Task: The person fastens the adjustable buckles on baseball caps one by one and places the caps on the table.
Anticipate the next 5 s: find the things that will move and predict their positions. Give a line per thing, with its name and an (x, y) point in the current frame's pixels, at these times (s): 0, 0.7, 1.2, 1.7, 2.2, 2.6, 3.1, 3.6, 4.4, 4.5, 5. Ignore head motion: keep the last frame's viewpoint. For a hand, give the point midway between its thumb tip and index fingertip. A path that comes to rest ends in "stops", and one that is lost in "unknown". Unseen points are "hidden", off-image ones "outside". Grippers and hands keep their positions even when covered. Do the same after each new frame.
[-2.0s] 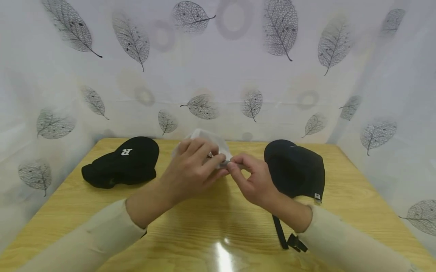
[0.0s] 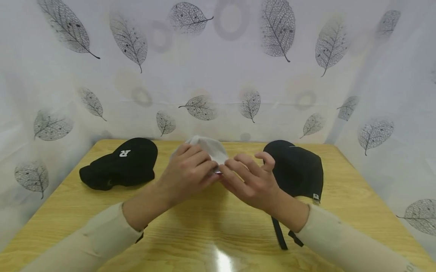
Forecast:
white baseball cap: (203, 153) (202, 156) (205, 157) (209, 164) (209, 164) (209, 173) (207, 183) (202, 180) (182, 179) (180, 179) (171, 175)
black cap with white R logo: (122, 164) (122, 164) (122, 164) (122, 164) (122, 164) (122, 164) (122, 164) (122, 164) (116, 162) (115, 161) (108, 158)
left hand: (218, 171) (219, 172) (204, 175) (210, 177) (205, 177) (211, 189) (207, 180) (197, 177) (166, 175) (165, 175) (153, 174)
right hand: (219, 171) (224, 165) (227, 169) (227, 177) (227, 174) (220, 185) (219, 204) (222, 212) (263, 179) (267, 177) (289, 168)

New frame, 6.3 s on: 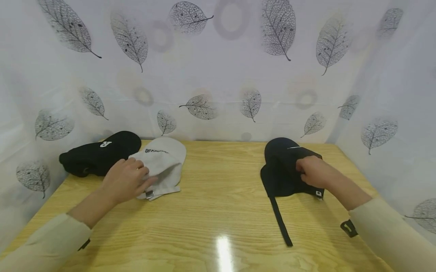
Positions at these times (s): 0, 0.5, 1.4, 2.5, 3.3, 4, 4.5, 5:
white baseball cap: (158, 166) (177, 163) stops
black cap with white R logo: (100, 154) (102, 152) (117, 160) (121, 159) stops
black cap with long strap: (291, 168) (291, 167) (282, 171) (251, 182) (245, 183) (247, 182) (247, 182) (241, 175)
left hand: (147, 177) (109, 158) (121, 161) (213, 218) (212, 230) (212, 228) (214, 239) (220, 208)
right hand: (300, 173) (298, 173) (288, 173) (255, 179) (255, 194) (255, 223) (253, 221) (250, 201)

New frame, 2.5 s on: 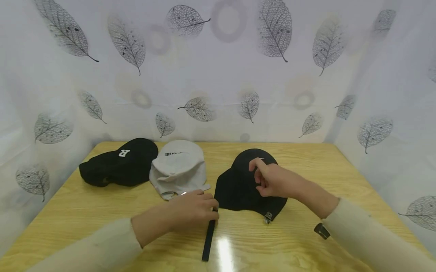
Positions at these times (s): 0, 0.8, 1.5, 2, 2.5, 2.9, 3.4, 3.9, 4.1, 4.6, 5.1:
black cap with long strap: (249, 184) (244, 185) (246, 183) (246, 183) (240, 177) (232, 167) (231, 162) (228, 164) (227, 166) stops
left hand: (213, 219) (213, 231) (212, 229) (214, 240) (219, 210) (219, 188) (217, 183) (220, 185) (222, 184) stops
right hand: (254, 180) (254, 195) (254, 224) (253, 222) (249, 202) (247, 184) (247, 176) (242, 182) (239, 185) (236, 187) (235, 189)

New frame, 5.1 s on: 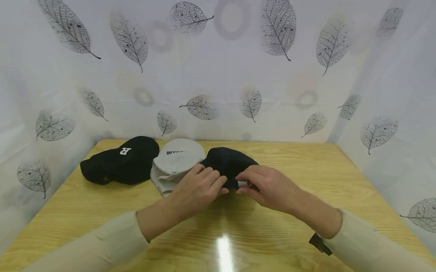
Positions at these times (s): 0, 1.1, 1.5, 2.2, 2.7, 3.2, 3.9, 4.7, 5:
left hand: (225, 186) (228, 190) (227, 200) (225, 207) (227, 207) (228, 207) stops
right hand: (237, 188) (236, 192) (236, 200) (233, 208) (233, 208) (231, 208) (232, 206) (234, 205) (236, 205)

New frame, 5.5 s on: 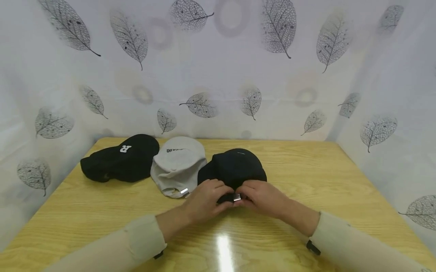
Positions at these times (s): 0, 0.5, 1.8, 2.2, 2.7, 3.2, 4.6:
left hand: (233, 200) (233, 203) (234, 200) (233, 198) (239, 191) (236, 196) (231, 195)
right hand: (237, 202) (235, 206) (238, 198) (236, 196) (241, 188) (239, 195) (238, 193)

